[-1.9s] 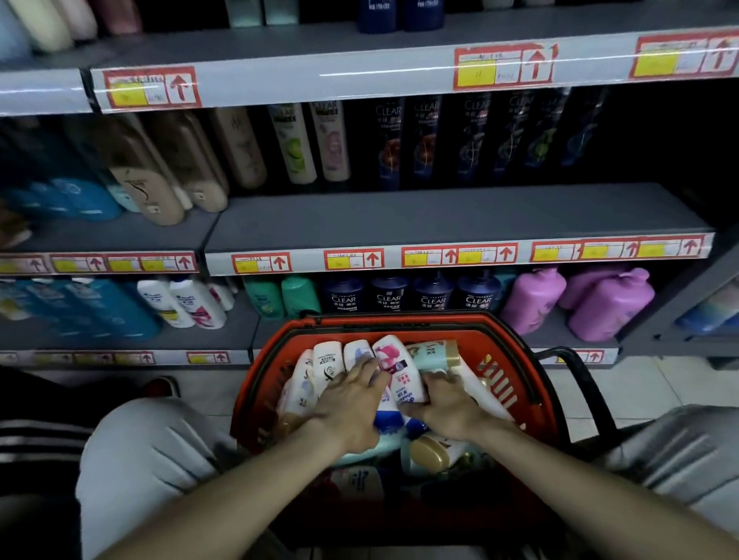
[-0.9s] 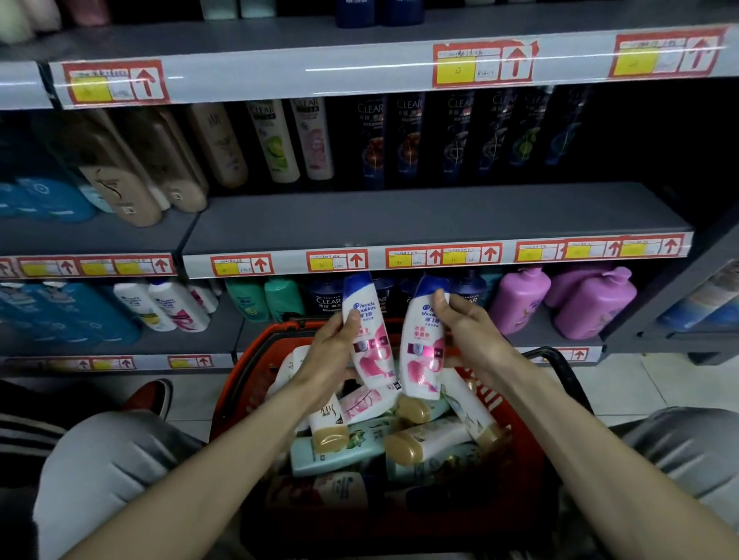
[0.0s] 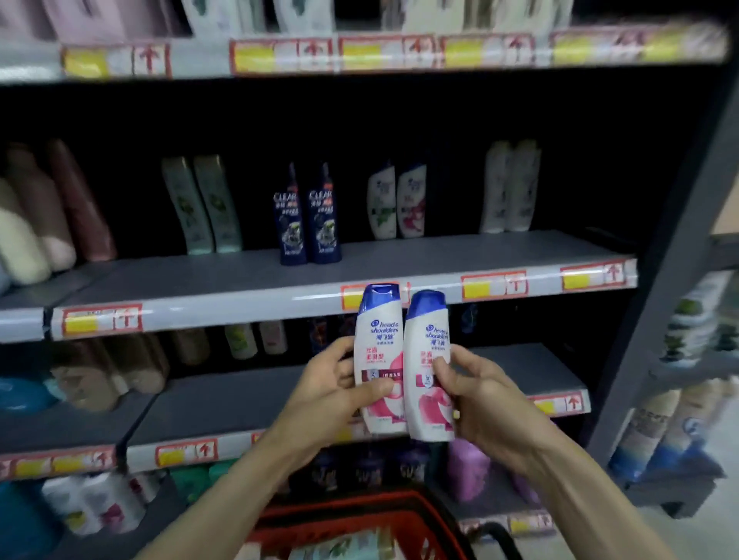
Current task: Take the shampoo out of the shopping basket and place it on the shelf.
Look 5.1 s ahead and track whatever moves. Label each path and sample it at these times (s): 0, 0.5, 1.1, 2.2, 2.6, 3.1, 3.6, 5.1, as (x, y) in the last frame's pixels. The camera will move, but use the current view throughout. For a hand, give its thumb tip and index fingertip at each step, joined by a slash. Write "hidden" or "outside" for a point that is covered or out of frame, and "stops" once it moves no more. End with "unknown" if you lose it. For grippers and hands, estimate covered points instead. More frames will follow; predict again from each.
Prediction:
white and pink Head & Shoulders bottle: (380, 358) (393, 214) (387, 220) (385, 206) (384, 214) stops
white and pink Head & Shoulders bottle: (428, 365) (440, 208) (422, 216) (417, 205) stops
white Slek bottle with gold cap: outside outside outside outside outside outside outside (265, 540)
white Slek bottle with gold cap: outside outside outside outside outside outside outside (331, 506)
left hand: (393, 387)/(378, 343) (405, 238)/(391, 202) (400, 244)/(379, 235) (395, 230)/(375, 234) (337, 294)/(350, 289) (273, 529)/(283, 524) outside (285, 512)/(288, 520)
right hand: (428, 365)/(413, 354) (446, 204)/(444, 195) (418, 235)/(440, 226) (414, 232)/(428, 228) (362, 300)/(355, 298) (318, 539)/(313, 538) outside (344, 482)/(346, 465)

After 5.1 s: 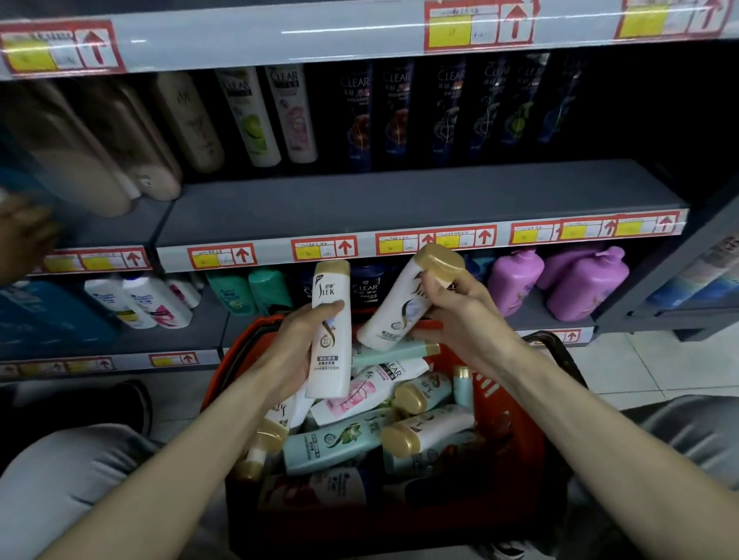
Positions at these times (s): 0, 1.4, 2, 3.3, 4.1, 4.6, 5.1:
white Slek bottle with gold cap: (330, 329) outside outside outside outside outside outside
white Slek bottle with gold cap: (408, 299) outside outside outside outside outside outside
left hand: (342, 310)/(343, 318) outside outside outside outside (589, 13)/outside (343, 327)/(353, 311)
right hand: (417, 278)/(411, 267) outside outside outside outside outside (396, 326)/(396, 316)

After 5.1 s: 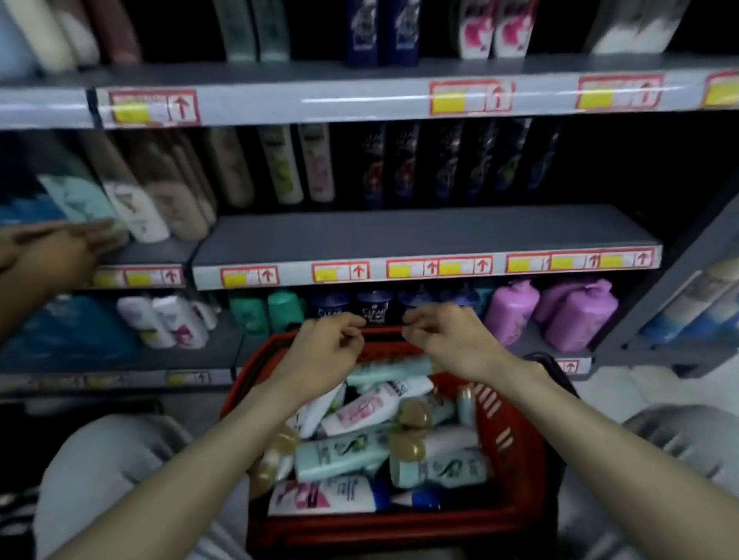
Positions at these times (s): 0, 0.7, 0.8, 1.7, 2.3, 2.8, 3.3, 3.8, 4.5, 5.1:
white Slek bottle with gold cap: (434, 442) (434, 442) (433, 441) (408, 380) (391, 377) (396, 358) (422, 304) (650, 114) outside outside
white Slek bottle with gold cap: (291, 430) (291, 430) (291, 430) (291, 430) (290, 404) (316, 359) (373, 317) (596, 121) outside outside
left hand: (358, 334)/(366, 321) (358, 428)/(368, 395) (362, 425)/(369, 390) (380, 366)/(385, 344) (309, 427)/(290, 410) (308, 353)/(301, 342) (355, 281)/(368, 285) (542, 155)/(563, 125) outside (663, 35)/(631, 32)
right hand: (405, 333)/(405, 327) (455, 428)/(437, 415) (465, 431)/(446, 414) (406, 423)/(392, 401) (378, 370)/(378, 371) (385, 355)/(378, 346) (421, 309)/(406, 290) (607, 148)/(591, 123) outside (696, 17)/outside

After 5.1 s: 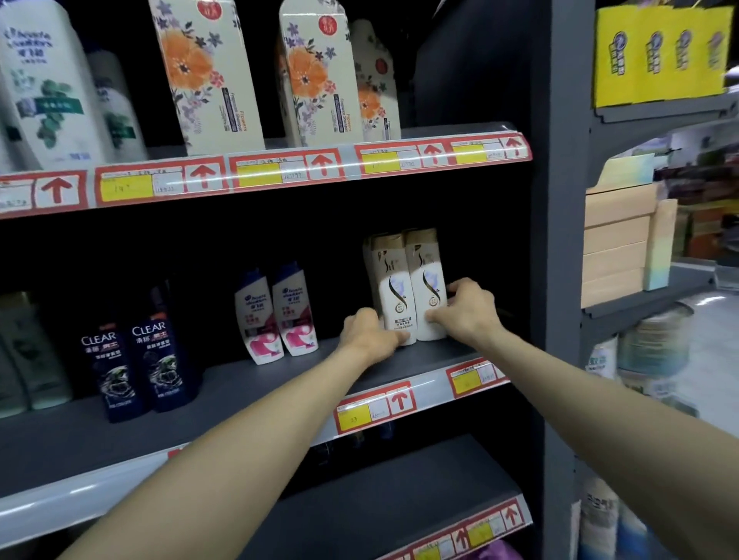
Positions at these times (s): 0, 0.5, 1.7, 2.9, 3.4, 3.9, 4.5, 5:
white Slek bottle with gold cap: (427, 284) (423, 280) (423, 268) stops
white Slek bottle with gold cap: (395, 290) (392, 286) (396, 272) stops
white Slek bottle with gold cap: hidden hidden hidden hidden outside outside outside (377, 319)
left hand: (407, 332)/(389, 326) (404, 329)/(381, 328) outside/(184, 521) unknown
right hand: (427, 315)/(444, 296) (431, 320)/(437, 315) outside/(222, 535) outside outside outside (281, 552)/(274, 486) (387, 314)/(384, 275)

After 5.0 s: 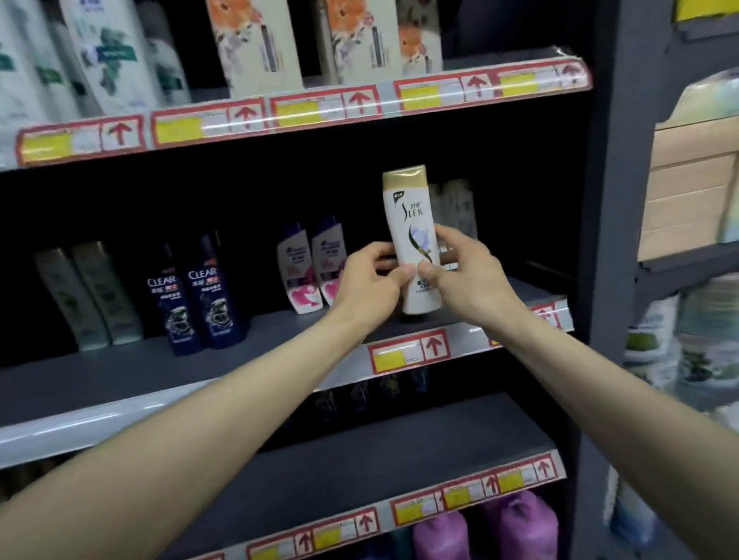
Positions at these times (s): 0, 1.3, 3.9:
white Slek bottle with gold cap: (413, 240) (439, 240) hidden
left hand: (409, 267)/(409, 251) (407, 278)/(415, 275) outside
right hand: (423, 261)/(422, 223) (452, 267)/(460, 261) outside

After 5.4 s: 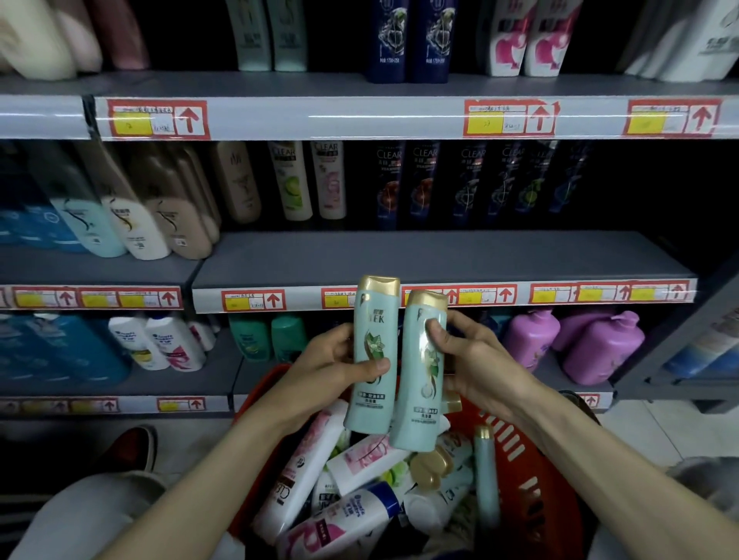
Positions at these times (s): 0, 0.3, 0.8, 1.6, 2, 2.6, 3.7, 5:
mint green Slek bottle: (374, 354) (380, 360) (344, 299) outside outside outside outside hidden
mint green Slek bottle: (420, 369) (423, 368) (404, 299) outside outside outside outside hidden
left hand: (385, 365)/(385, 335) (395, 369)/(393, 337) (363, 308)/(360, 270) outside outside (238, 48)/(230, 57) (238, 1)/outside (392, 417)/(390, 385)
right hand: (425, 327)/(415, 318) (429, 315)/(409, 314) (405, 307)/(386, 285) outside outside (271, 45)/(295, 45) (271, 14)/(278, 14) (460, 479)/(438, 433)

